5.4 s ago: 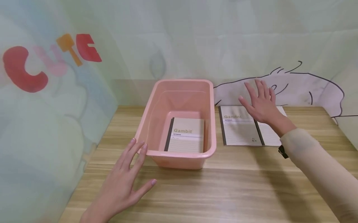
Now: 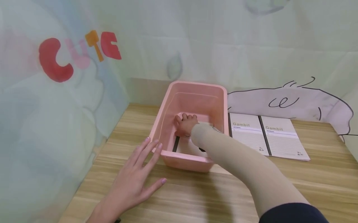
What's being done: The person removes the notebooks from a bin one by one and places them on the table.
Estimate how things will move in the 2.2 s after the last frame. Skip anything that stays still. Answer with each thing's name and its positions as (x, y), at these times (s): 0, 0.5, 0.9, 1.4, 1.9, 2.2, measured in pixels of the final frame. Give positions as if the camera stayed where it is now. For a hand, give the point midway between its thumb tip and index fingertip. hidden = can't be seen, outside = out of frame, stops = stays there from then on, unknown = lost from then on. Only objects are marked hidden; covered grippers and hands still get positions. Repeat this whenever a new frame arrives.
white Gambit notebook: (190, 141) (191, 140) (191, 140) (191, 137) (191, 129) (191, 122)
right hand: (169, 125) (170, 124) (169, 125) (165, 121) (165, 111) (164, 104)

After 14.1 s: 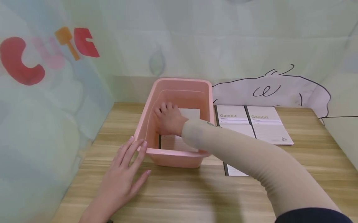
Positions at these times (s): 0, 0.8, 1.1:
white Gambit notebook: (180, 130) (184, 113) (186, 97)
right hand: (151, 120) (146, 99) (151, 80)

